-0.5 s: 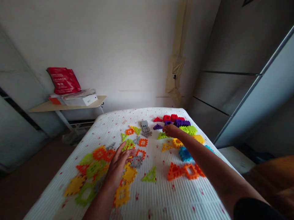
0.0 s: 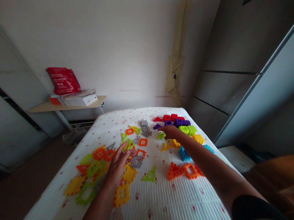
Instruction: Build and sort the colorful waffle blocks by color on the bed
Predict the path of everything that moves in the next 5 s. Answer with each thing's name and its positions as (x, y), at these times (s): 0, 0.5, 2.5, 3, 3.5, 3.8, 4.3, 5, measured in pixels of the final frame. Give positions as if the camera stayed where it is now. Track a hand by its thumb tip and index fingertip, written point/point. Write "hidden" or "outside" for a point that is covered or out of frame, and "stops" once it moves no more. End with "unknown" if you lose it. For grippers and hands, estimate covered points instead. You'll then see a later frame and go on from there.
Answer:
green square waffle block: hidden hidden hidden hidden (118, 154) (126, 147) (136, 151) (140, 149)
left hand: (129, 150)/(127, 143) (130, 150)/(128, 144) (85, 161)/(92, 156) (117, 153)/(119, 152) (112, 150)/(115, 151) (119, 146)/(120, 145) (127, 153)/(129, 152) (131, 151)/(132, 150)

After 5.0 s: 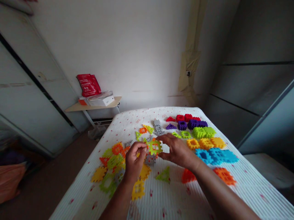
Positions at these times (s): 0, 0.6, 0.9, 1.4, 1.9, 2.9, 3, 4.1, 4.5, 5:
green square waffle block: (154, 147) (154, 147) (165, 137) (204, 128) (202, 129) hidden hidden hidden hidden hidden
left hand: (146, 149)/(147, 148) (151, 149)/(148, 155) (148, 146)/(149, 150) (146, 145)/(147, 148) (146, 146)/(147, 148) (111, 174)/(111, 171) (119, 180)/(116, 170) (107, 173)/(109, 168) (113, 173)/(116, 171) (116, 174)/(117, 164)
right hand: (160, 154)/(155, 141) (159, 155)/(154, 142) (170, 143)/(165, 130) (207, 132)/(202, 123) (205, 133)/(200, 124) (202, 137)/(197, 123) (201, 140)/(196, 125) (197, 138)/(191, 126) (197, 137)/(193, 126) (199, 139)/(193, 128)

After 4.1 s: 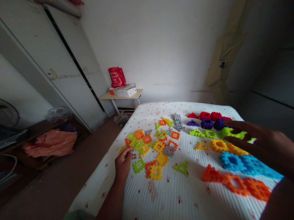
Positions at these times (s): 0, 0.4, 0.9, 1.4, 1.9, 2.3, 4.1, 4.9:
green square waffle block: (136, 145) (136, 145) (136, 145) (136, 145) (136, 145) (138, 151) (174, 142) (249, 132)
left hand: (131, 152)/(133, 149) (136, 153)/(138, 152) (138, 155)/(139, 147) (140, 156)/(139, 147) (142, 156)/(140, 148) (143, 154)/(138, 146) (169, 139)/(169, 139) (167, 140)/(169, 140)
right hand: (233, 138)/(223, 124) (230, 136)/(226, 125) (234, 140)/(226, 127) (233, 139)/(226, 127) (232, 138)/(226, 127) (231, 138)/(225, 127) (179, 145)/(174, 136) (257, 138)/(248, 125)

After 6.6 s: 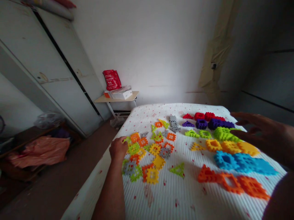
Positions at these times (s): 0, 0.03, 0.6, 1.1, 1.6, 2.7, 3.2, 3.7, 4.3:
orange square waffle block: (135, 137) (135, 137) (135, 137) (135, 135) (158, 142) (179, 167) (201, 157) (205, 164) (281, 179)
left hand: (126, 142)/(127, 138) (126, 142)/(126, 138) (132, 140)/(131, 138) (131, 137)/(131, 137) (155, 145)/(154, 145) (173, 170)/(180, 158) (196, 163)/(197, 145) (200, 167)/(207, 151) (158, 150)/(156, 142)
right hand: (236, 133)/(232, 117) (237, 134)/(233, 118) (237, 136)/(233, 121) (235, 134)/(234, 120) (240, 133)/(237, 119) (239, 158)/(230, 143) (219, 172)/(208, 154) (211, 173)/(201, 161) (291, 190)/(279, 169)

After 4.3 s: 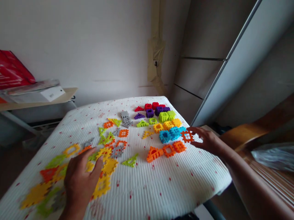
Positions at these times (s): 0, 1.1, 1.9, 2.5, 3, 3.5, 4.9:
orange square waffle block: (187, 136) (179, 146) stops
yellow lattice square waffle block: (104, 153) (104, 153) (104, 153) (103, 150) (100, 150) (107, 152) (170, 121)
left hand: (102, 155)/(98, 147) (96, 159)/(97, 152) (108, 158)/(103, 153) (102, 157)/(97, 146) (100, 156)/(92, 144) (102, 158)/(104, 145) (102, 153)/(97, 148)
right hand: (191, 141)/(187, 131) (186, 150)/(179, 140) (140, 138)/(131, 128) (117, 167)/(112, 164) (156, 119)/(153, 112) (133, 139)/(128, 135) (173, 124)/(167, 118)

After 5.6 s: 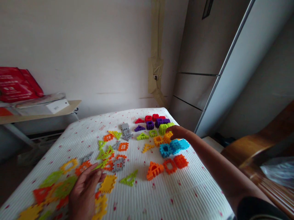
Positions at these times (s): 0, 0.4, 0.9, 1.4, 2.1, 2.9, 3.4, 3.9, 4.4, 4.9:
yellow solid square waffle block: (30, 213) (30, 213) (30, 213) (38, 204) (49, 191) (59, 187) stops
yellow square frame waffle block: (69, 166) (69, 166) (69, 166) (69, 166) (69, 166) (76, 159) (79, 157) hidden hidden hidden
gray triangle waffle block: (86, 158) (86, 158) (86, 158) (86, 158) (86, 158) (86, 158) (90, 154) (93, 150) (96, 146) (108, 149)
left hand: (101, 170)/(96, 164) (100, 170)/(96, 164) (81, 173)/(79, 168) (30, 194)/(36, 187) (57, 184)/(51, 180) (50, 173)/(52, 165) (72, 162)/(75, 158) (89, 158)/(93, 156) (96, 145)/(97, 145) (107, 150)/(106, 147)
right hand: (172, 139)/(165, 133) (172, 139)/(165, 133) (166, 132)/(164, 128) (149, 139)/(147, 135) (164, 135)/(163, 128) (162, 137)/(161, 130) (162, 136)/(161, 130) (162, 135)/(160, 129) (157, 137)/(156, 132) (141, 146)/(138, 146)

